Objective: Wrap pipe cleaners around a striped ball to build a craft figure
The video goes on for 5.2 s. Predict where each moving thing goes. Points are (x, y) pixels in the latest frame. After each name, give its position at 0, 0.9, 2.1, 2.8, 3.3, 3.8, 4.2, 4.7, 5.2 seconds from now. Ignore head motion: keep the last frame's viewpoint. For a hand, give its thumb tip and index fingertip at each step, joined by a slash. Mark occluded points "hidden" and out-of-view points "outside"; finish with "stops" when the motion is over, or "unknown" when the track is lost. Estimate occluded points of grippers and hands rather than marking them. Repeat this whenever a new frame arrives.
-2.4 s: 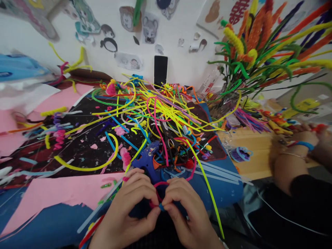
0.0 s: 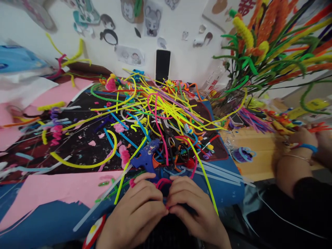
pink and blue pipe cleaner figure: (165, 194) (168, 203) (167, 197) (166, 193) (167, 187) (166, 190) stops
left hand: (162, 201)/(166, 213) (166, 208)/(168, 209) (160, 205)/(165, 206) (157, 204)/(164, 204) (158, 200)/(162, 199) (153, 191)/(160, 194) (152, 192)/(160, 195) (152, 189)/(158, 192) (151, 189)/(158, 193)
right hand: (169, 207)/(165, 209) (174, 222)/(173, 214) (180, 199)/(173, 203) (180, 193)/(185, 202) (178, 181)/(180, 186) (174, 207)/(174, 214) (174, 205)/(171, 211) (173, 201)/(171, 204) (173, 204)/(169, 208)

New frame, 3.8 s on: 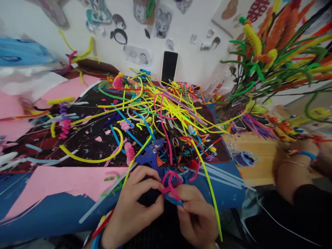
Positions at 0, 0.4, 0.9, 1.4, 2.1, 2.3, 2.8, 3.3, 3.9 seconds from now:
left hand: (158, 188)/(165, 192) (157, 190)/(165, 193) (156, 186)/(163, 190) (156, 186)/(163, 190) (160, 189)/(164, 196) (161, 192)/(164, 200) (161, 189)/(164, 195) (160, 185)/(163, 191) (157, 189)/(160, 198)
right hand: (180, 205)/(180, 211) (179, 202)/(177, 208) (179, 198)/(178, 201) (178, 201)/(176, 204) (182, 196)/(186, 199) (183, 188)/(186, 193) (186, 188)/(188, 193) (182, 192)/(185, 196) (175, 180)/(175, 186)

